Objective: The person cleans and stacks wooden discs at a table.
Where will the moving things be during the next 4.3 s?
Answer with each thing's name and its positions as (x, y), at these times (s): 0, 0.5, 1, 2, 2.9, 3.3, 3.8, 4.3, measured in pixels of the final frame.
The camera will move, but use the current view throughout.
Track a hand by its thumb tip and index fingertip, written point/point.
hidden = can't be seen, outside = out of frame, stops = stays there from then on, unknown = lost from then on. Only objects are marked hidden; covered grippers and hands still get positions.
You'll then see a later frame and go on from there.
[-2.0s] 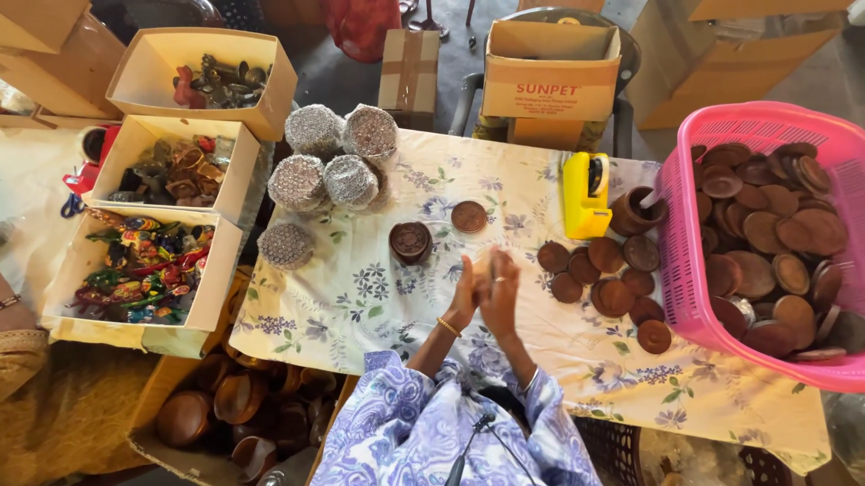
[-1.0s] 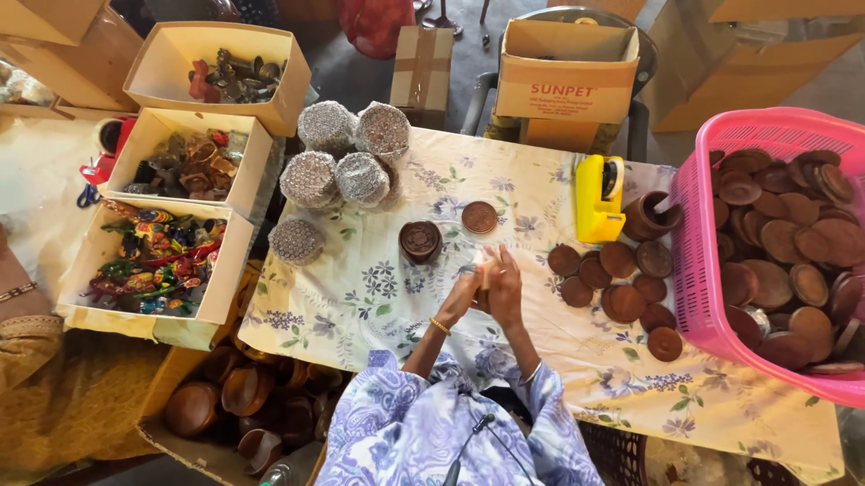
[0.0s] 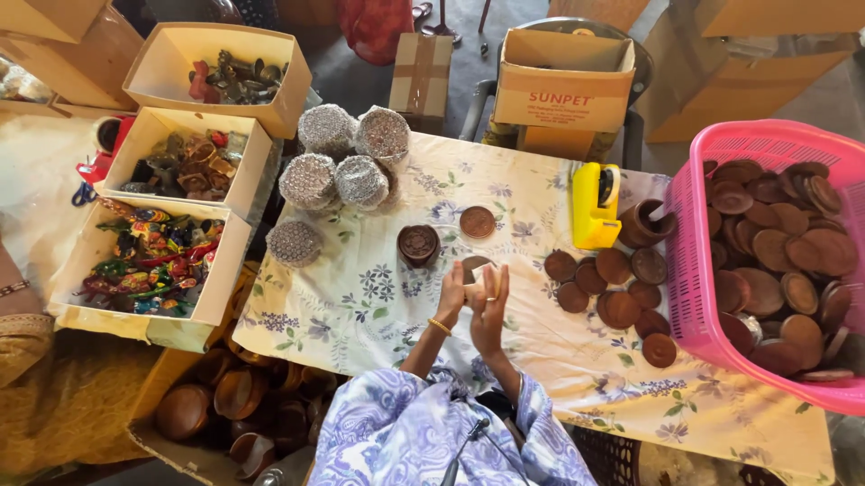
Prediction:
round brown wooden disc: (476, 274) (473, 285) (476, 303) (478, 318) (469, 280) (474, 313) (476, 314) (467, 288)
small beige wiping cloth: (480, 285) (483, 285) (481, 295) (483, 302) (476, 283) (487, 285) (487, 296) (482, 284)
left hand: (452, 258)/(468, 261) (473, 270)/(486, 286) (476, 279)/(481, 294) (478, 282)/(480, 310) (469, 273)/(478, 291) (477, 289)/(482, 305) (475, 299)/(479, 303) (451, 272)/(464, 281)

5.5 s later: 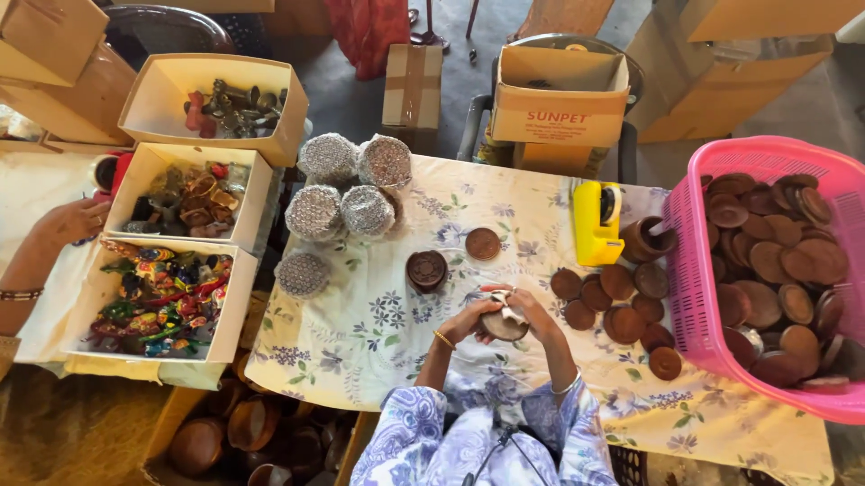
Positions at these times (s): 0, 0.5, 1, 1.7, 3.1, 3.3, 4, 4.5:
round brown wooden disc: (504, 321) (496, 285) (510, 297) (517, 277) (506, 311) (507, 283) (520, 318) (518, 321)
small beige wiping cloth: (506, 305) (503, 295) (523, 299) (529, 285) (529, 292) (526, 293) (529, 301) (535, 315)
left hand: (496, 299)/(501, 316) (484, 276)/(494, 298) (506, 286)/(505, 307) (506, 269)/(512, 291) (509, 293)/(518, 325) (499, 271)/(515, 280) (522, 296)/(530, 293) (514, 296)/(525, 299)
right hand: (505, 299)/(484, 289) (503, 298)/(510, 278) (532, 285)/(520, 271) (532, 285)/(546, 263) (530, 302)/(521, 275) (526, 294)/(549, 277) (527, 286)/(511, 282) (532, 310)/(517, 292)

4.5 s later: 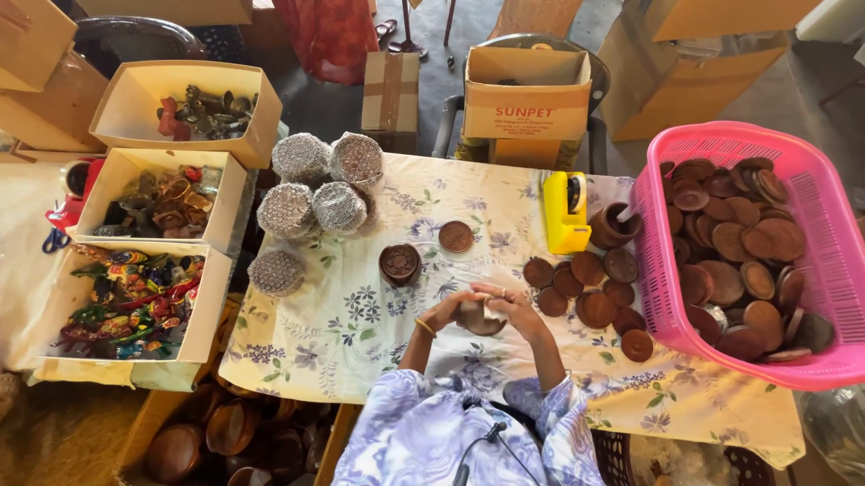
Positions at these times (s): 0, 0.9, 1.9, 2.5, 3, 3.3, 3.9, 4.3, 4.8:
round brown wooden disc: (480, 316) (483, 316) (466, 285) (472, 294) (476, 288) (465, 295) (455, 283) stops
small beige wiping cloth: (492, 308) (488, 298) (476, 292) (474, 293) (488, 280) (461, 285) (475, 292) stops
left hand: (474, 291)/(486, 295) (479, 293)/(485, 294) (450, 273)/(466, 278) (461, 279)/(481, 276) (451, 274)/(485, 273) (443, 278)/(467, 269) (436, 273)/(457, 264) (453, 279)/(462, 269) (466, 304)/(463, 278)
right hand: (489, 303)/(474, 287) (485, 294)/(468, 285) (460, 295)/(493, 275) (476, 293)/(480, 266) (490, 274)/(501, 250) (458, 297)/(464, 270) (486, 287)/(479, 277) (488, 296)/(498, 286) (511, 281)/(490, 281)

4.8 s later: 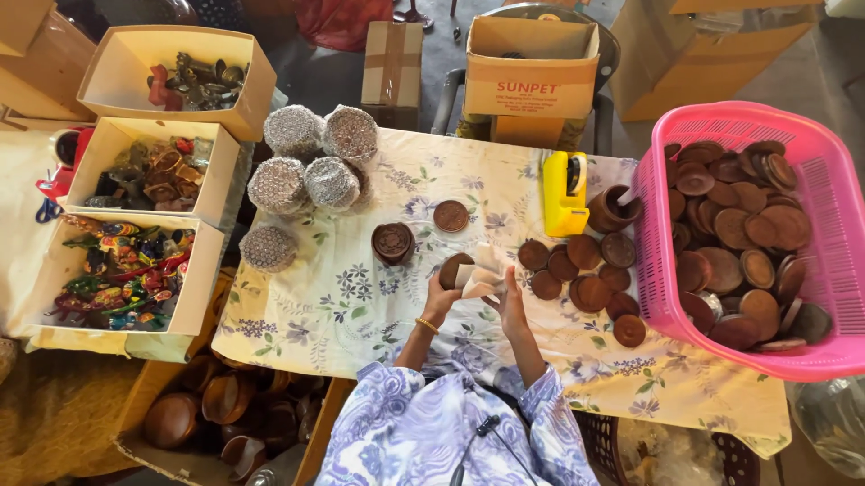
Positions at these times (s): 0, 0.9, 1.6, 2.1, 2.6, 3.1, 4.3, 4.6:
round brown wooden disc: (457, 271) (473, 287) (462, 288) (452, 279) (453, 282) (445, 276) (451, 281) (458, 288)
small beige wiping cloth: (481, 279) (491, 292) (476, 301) (458, 299) (466, 308) (439, 291) (459, 275) (453, 275)
left hand: (466, 290)/(464, 265) (479, 294)/(480, 271) (454, 283)/(472, 282) (445, 276)/(457, 278) (453, 282)/(461, 289) (418, 271)/(448, 268) (434, 269)/(465, 272) (445, 273)/(465, 280)
right hand: (512, 269)/(491, 268) (473, 298)/(477, 284) (482, 300)/(484, 294) (469, 297)/(467, 282) (466, 316)/(474, 299) (431, 310)/(439, 280) (459, 280)/(459, 261) (446, 288)/(444, 264)

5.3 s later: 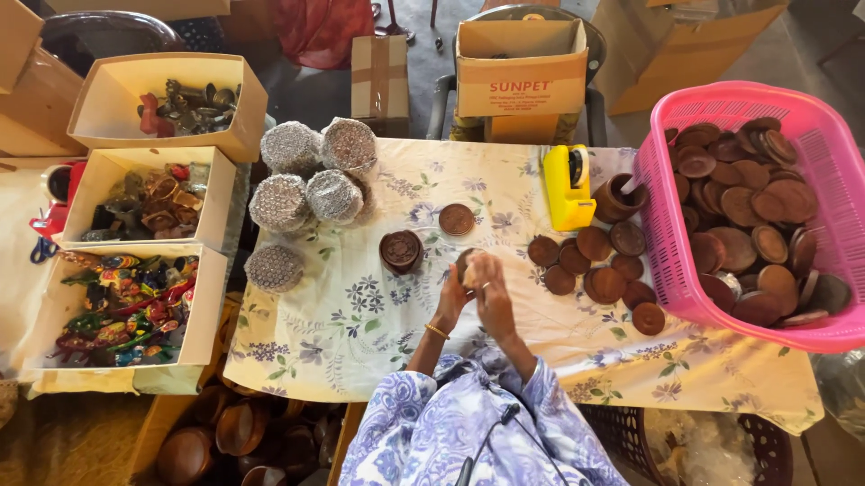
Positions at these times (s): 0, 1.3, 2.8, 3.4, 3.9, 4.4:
round brown wooden disc: (470, 269) (478, 280) (482, 291) (475, 275) (479, 297) (464, 271)
left hand: (450, 266)/(475, 262) (476, 286)/(474, 285) (480, 296)/(484, 291) (479, 278)/(477, 264) (469, 275)/(483, 283) (442, 265)/(458, 277)
right hand: (477, 284)/(475, 260) (480, 279)/(475, 263) (485, 280)/(479, 264) (489, 283)/(502, 258) (501, 266)/(475, 272) (474, 281)/(476, 258)

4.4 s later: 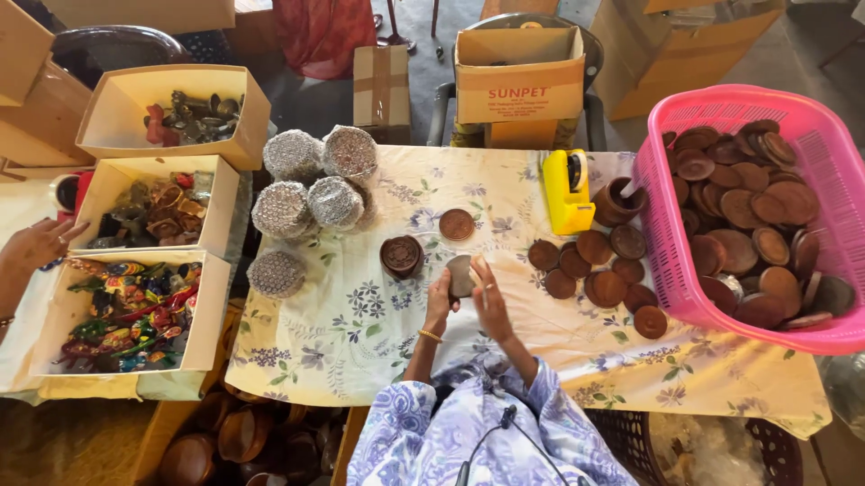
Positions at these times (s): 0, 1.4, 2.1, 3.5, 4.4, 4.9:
round brown wooden disc: (462, 275) (479, 300) (470, 285) (473, 303) (469, 284) (469, 274)
small beige wiping cloth: (477, 274) (484, 285) (485, 284) (482, 294) (485, 283) (486, 279)
left hand: (441, 269)/(456, 282) (467, 288)/(475, 306) (454, 278)/(470, 295) (468, 288)/(475, 301) (455, 274)/(470, 286) (460, 268)/(472, 277)
right hand: (472, 284)/(474, 261) (499, 274)/(476, 280) (478, 287)/(482, 273) (482, 288)/(479, 283) (480, 293)/(483, 272) (483, 292)/(488, 267)

